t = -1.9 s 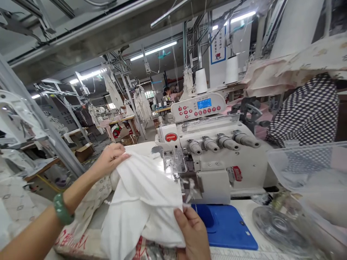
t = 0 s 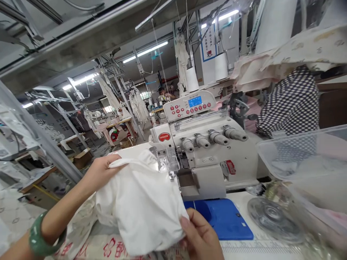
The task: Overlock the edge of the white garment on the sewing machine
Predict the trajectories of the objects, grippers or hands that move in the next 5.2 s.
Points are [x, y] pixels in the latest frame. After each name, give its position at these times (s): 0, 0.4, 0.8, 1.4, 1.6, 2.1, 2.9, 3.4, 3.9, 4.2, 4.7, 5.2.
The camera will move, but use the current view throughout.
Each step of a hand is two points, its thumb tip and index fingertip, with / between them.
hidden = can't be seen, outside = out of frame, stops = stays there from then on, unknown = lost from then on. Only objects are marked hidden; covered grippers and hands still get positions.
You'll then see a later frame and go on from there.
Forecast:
white garment with patterned inside: [138, 202] [142, 203] [142, 206] [138, 198] [134, 204] [137, 207] [130, 204] [144, 198] [145, 202] [142, 192] [139, 205] [143, 196]
left hand: [125, 161]/[123, 165] [128, 207]/[130, 201] [113, 175]/[114, 182] [114, 188]/[114, 195] [113, 160]/[111, 167] [121, 172]/[120, 178] [126, 145]/[122, 151] [132, 168]/[131, 159] [128, 170]/[129, 175] [130, 158]/[132, 160] [116, 172]/[116, 175] [132, 173]/[129, 164]
right hand: [180, 216]/[181, 228] [172, 210]/[174, 214] [175, 214]/[171, 213] [170, 210]/[167, 209] [168, 212]/[168, 211] [173, 205]/[170, 209] [170, 211]/[169, 214] [174, 201]/[171, 205] [173, 198]/[173, 206] [174, 199]/[173, 204] [172, 202]/[171, 204] [177, 204]/[173, 208]

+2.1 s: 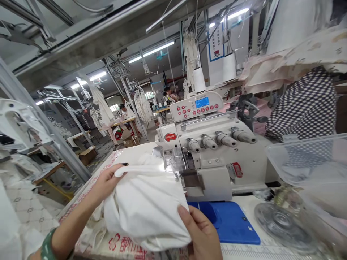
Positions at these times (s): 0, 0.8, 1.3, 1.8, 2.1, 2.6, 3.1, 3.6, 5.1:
white garment with patterned inside: [142, 204] [136, 201] [149, 196] [150, 200] [147, 190] [144, 202] [148, 193] [146, 198] [145, 203]
left hand: [127, 170]/[125, 175] [132, 143]/[128, 150] [137, 166]/[136, 158] [134, 167]/[134, 173] [135, 156]/[137, 158] [122, 170]/[121, 172] [137, 171]/[134, 162] [127, 165]/[126, 174] [132, 167]/[131, 172]
right hand: [178, 204]/[174, 208] [175, 210]/[174, 212] [179, 200]/[176, 204] [178, 197]/[177, 205] [179, 198]/[177, 203] [177, 201]/[176, 203] [182, 203]/[177, 207] [176, 200]/[175, 200] [181, 194]/[180, 206]

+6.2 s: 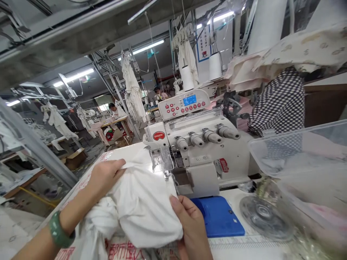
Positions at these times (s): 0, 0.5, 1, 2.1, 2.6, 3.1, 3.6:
white garment with patterned inside: [138, 206] [136, 207] [138, 205] [140, 199] [141, 195] [136, 197] [135, 204]
left hand: [124, 165]/[123, 168] [118, 165]/[117, 172] [121, 184]/[120, 186] [131, 158]/[131, 158] [133, 191]/[132, 181] [125, 162]/[127, 157] [123, 162]/[121, 169]

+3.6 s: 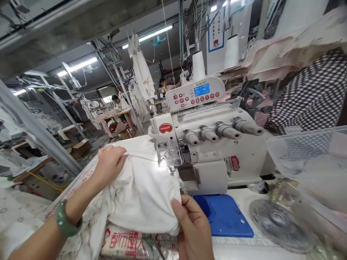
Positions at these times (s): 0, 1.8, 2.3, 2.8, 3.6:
white garment with patterned inside: [136, 195] [132, 205] [134, 202] [124, 210] [123, 208]

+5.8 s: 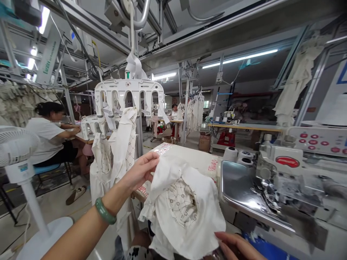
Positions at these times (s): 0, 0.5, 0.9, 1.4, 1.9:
white garment with patterned inside: [183, 206] [172, 207] [179, 197] [177, 197] [176, 200]
left hand: [160, 161]/[159, 162] [140, 170]/[138, 172] [148, 145]/[146, 148] [147, 145]/[148, 148] [150, 146]/[149, 149]

